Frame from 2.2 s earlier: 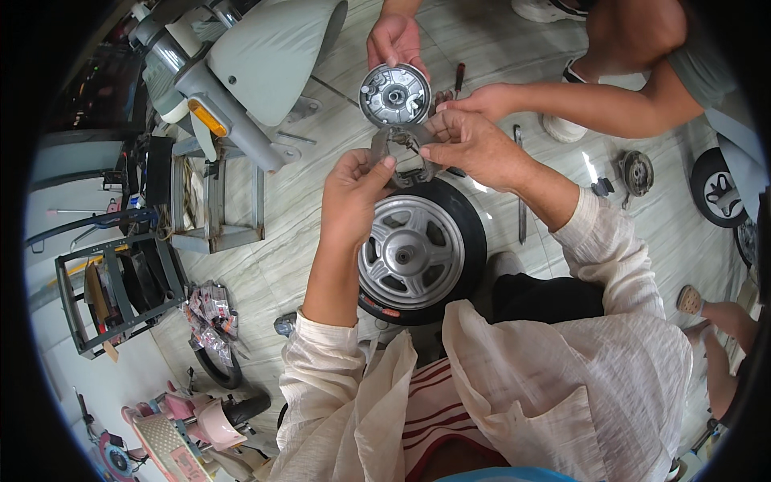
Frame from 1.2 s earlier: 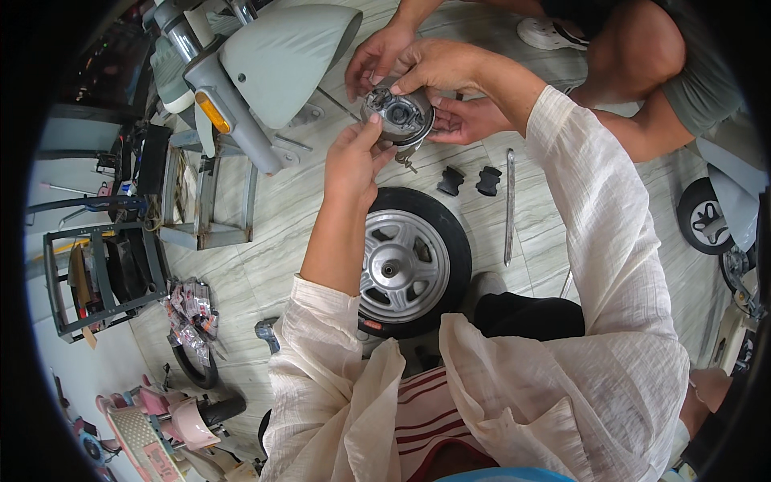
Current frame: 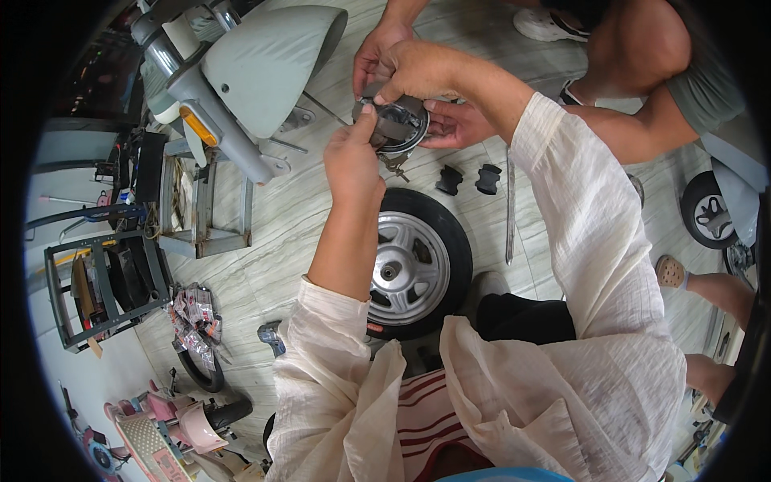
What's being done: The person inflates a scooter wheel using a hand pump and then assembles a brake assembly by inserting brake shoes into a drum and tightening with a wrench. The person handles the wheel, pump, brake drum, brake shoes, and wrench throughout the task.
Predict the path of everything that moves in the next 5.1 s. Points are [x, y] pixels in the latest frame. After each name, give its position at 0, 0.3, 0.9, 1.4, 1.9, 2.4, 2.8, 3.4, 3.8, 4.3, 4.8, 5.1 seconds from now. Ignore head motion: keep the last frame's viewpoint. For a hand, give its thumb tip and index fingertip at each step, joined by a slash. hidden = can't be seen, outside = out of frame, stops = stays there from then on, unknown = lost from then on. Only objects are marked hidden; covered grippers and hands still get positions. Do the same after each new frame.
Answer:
round metal drum brake backing plate: [395, 123] [395, 124] [396, 124] [394, 125] [393, 128] [391, 128] [393, 130] [392, 132] stops
left hand: [366, 105]/[371, 117] [374, 104]/[380, 121] [376, 107]/[374, 120] [368, 106]/[370, 121] [364, 112]/[371, 127] [364, 117]/[371, 132] [374, 128]/[367, 144] [375, 124]/[368, 130] [369, 127]/[370, 131] [366, 122]/[357, 129] stops
right hand: [379, 105]/[387, 92] [385, 102]/[391, 91] [387, 107]/[392, 96] [387, 110]/[388, 101] [389, 119]/[393, 100] [391, 124]/[411, 110] [395, 127]/[419, 118] [399, 125]/[400, 108] [391, 123]/[397, 113] [391, 126]/[390, 115] [375, 130]/[398, 113] [378, 129]/[399, 105]

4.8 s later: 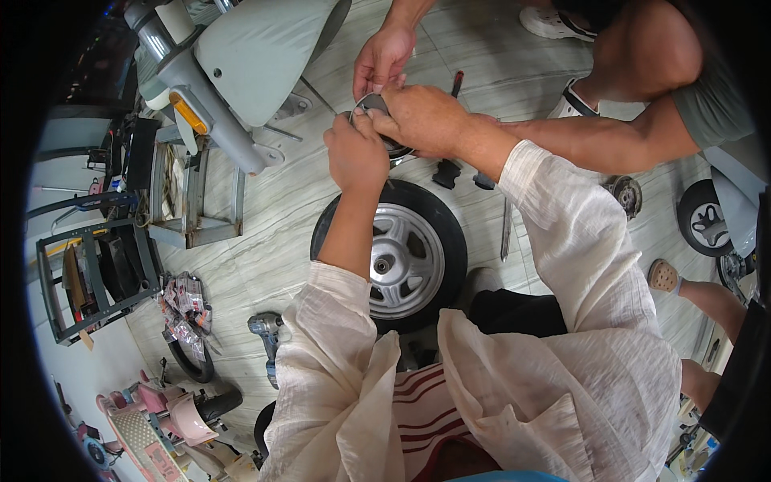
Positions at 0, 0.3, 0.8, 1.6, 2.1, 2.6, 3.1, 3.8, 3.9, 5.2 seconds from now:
pair of curved brake shoes: [381, 119] [388, 122] [392, 126] [392, 134] [390, 134] stops
left hand: [362, 109]/[350, 120] [366, 111]/[349, 120] [369, 118]/[356, 115] [371, 121]/[356, 116] [375, 119]/[356, 115] [371, 113]/[360, 111] [368, 122]/[362, 112] [361, 131]/[357, 116] [362, 130]/[360, 115] [404, 145]/[369, 104]
right hand: [373, 121]/[397, 104] [377, 120]/[399, 95] [390, 113]/[392, 99] [395, 112]/[391, 103] [392, 134]/[401, 116] [388, 132]/[387, 115] [372, 133]/[402, 117] [388, 120]/[391, 109] [390, 118]/[390, 111] [389, 128]/[393, 120]

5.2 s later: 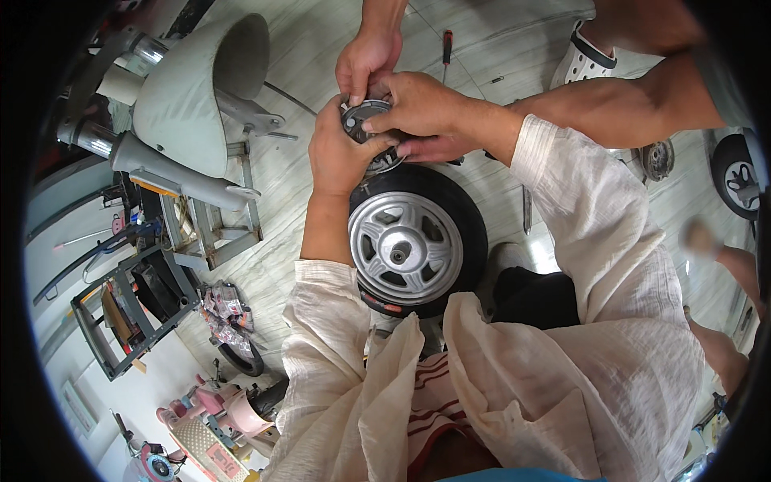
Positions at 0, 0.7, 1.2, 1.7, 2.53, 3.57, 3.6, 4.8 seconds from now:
round metal drum brake backing plate: [370, 135] [374, 129] [364, 131] [362, 139] [356, 150] [348, 144] [348, 145] [338, 138]
pair of curved brake shoes: [367, 129] [370, 127] [360, 129] [359, 136] [353, 148] [342, 145] [342, 145] [336, 138]
flat steel tire lever: hidden hidden hidden hidden hidden [616, 209] [616, 209] [534, 202]
left hand: [391, 135]/[342, 98] [385, 123]/[338, 103] [362, 122]/[328, 106] [358, 120]/[329, 113] [361, 126]/[331, 118] [346, 134]/[331, 110] [344, 133]/[329, 108] [330, 102]/[324, 104]
right hand: [367, 124]/[373, 110] [379, 89]/[382, 108] [374, 148]/[396, 121] [374, 138]/[387, 120] [369, 152]/[370, 134] [367, 170]/[372, 127] [371, 172]/[376, 126] [510, 179]/[501, 167]

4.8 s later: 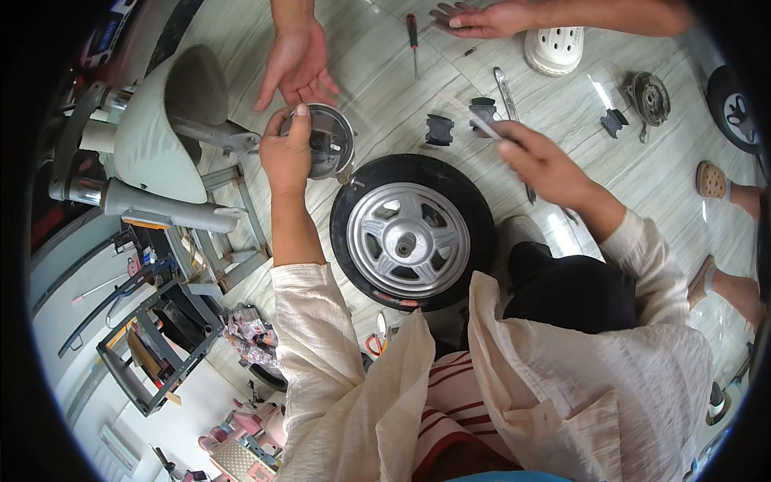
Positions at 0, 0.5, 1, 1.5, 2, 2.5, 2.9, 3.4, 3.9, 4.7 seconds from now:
round metal drum brake backing plate: [319, 141] [323, 145] [322, 151] [324, 154] [325, 152] [325, 149] [326, 147] [320, 155] [323, 150] [325, 162]
pair of curved brake shoes: [317, 141] [320, 145] [320, 151] [323, 154] [325, 152] [326, 149] [327, 147] [320, 155] [322, 150] [324, 162]
flat steel tire lever: [525, 164] [438, 139] [424, 135] [432, 168] [438, 152] [441, 157] [437, 158] [435, 154] [458, 142] [429, 148]
left hand: [302, 107]/[299, 111] [317, 109]/[300, 114] [320, 114]/[307, 117] [332, 118]/[312, 120] [333, 113]/[307, 121] unknown
right hand: [499, 147]/[489, 137] [429, 146]/[439, 144] [409, 134]/[429, 144] [400, 153]/[427, 181] [420, 153]/[443, 162] [416, 158]/[436, 170] [415, 157]/[431, 169] [406, 165]/[433, 169] [424, 144]/[453, 151] [409, 151]/[438, 159]

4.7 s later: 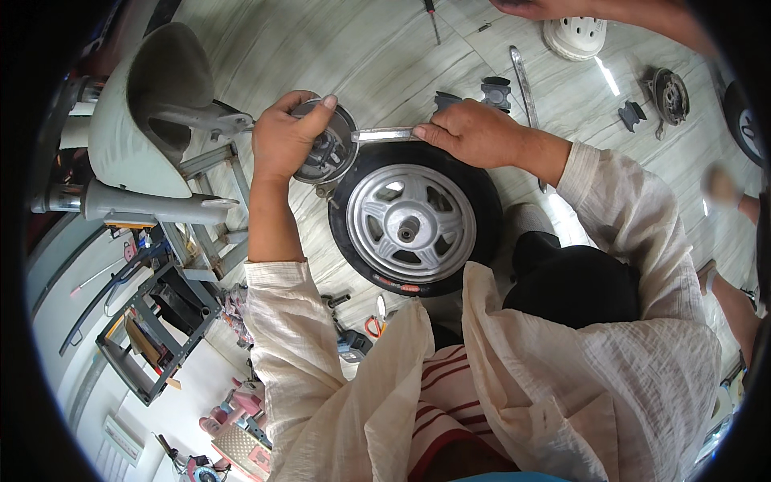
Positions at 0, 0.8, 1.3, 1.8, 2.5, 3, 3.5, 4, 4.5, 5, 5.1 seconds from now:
round metal drum brake backing plate: [323, 143] [321, 156] [314, 144] [322, 151] [320, 161] [320, 168] [320, 169] [321, 171] [326, 162] stops
pair of curved brake shoes: [322, 143] [321, 157] [313, 146] [322, 153] [320, 162] [320, 169] [320, 170] [320, 164] [323, 155] [326, 172] [327, 165]
flat steel tire lever: [443, 135] [442, 162] [436, 162] [445, 152] [440, 166] [436, 175] [436, 176] [442, 117] [400, 107] [350, 125] [356, 126]
left hand: [333, 101]/[312, 103] [350, 123]/[321, 119] [324, 100]/[312, 105] [343, 109]/[316, 112] [353, 125]/[321, 125] [356, 136]/[323, 133] [357, 141]/[322, 135] [348, 169]/[318, 135] [350, 156]/[296, 108] [355, 136]/[303, 104] [339, 125]/[299, 103]
right hand: [417, 133]/[447, 142] [407, 160]/[442, 183] [412, 155]/[446, 182] [414, 153]/[446, 160] [409, 164]/[444, 178] [405, 170]/[439, 178] [404, 179]/[439, 192] [419, 117]/[430, 117] [371, 133]/[387, 116] [340, 166]/[362, 148] [342, 164]/[362, 147]

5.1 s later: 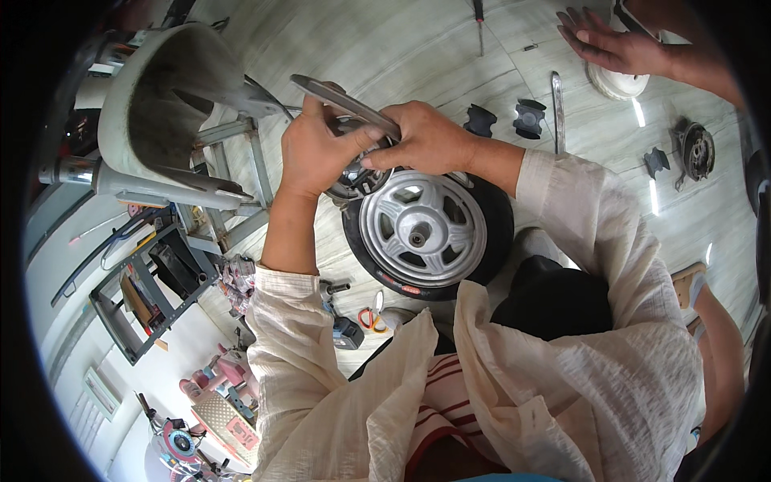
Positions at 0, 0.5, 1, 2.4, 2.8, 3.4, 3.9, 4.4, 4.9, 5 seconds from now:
round metal drum brake backing plate: [357, 159] [354, 154] [360, 153] [352, 152] [353, 153] [335, 167] [334, 167] [333, 166] [331, 172] [332, 175]
pair of curved brake shoes: [354, 163] [353, 153] [359, 153] [351, 149] [352, 152] [335, 167] [332, 168] [330, 168] [327, 174] [328, 177]
flat steel tire lever: [390, 128] [394, 123] [402, 128] [393, 137] [394, 133] [377, 159] [372, 164] [371, 164] [368, 159] [379, 154]
left hand: [373, 125]/[334, 92] [314, 132]/[316, 104] [315, 155]/[329, 153] [378, 146]/[314, 130] [325, 160]/[325, 165] [300, 177]/[324, 154] [292, 185]/[321, 153] [291, 172]/[325, 146] [282, 179]/[322, 153] [278, 180]/[318, 161]
right hand: [369, 165]/[391, 149] [373, 154]/[386, 141] [379, 155]/[387, 141] [377, 166]/[383, 144] [369, 159]/[376, 146] [352, 184]/[366, 167] [350, 191]/[365, 163] [349, 193]/[363, 171] [347, 186]/[367, 165] [368, 168]/[385, 153]

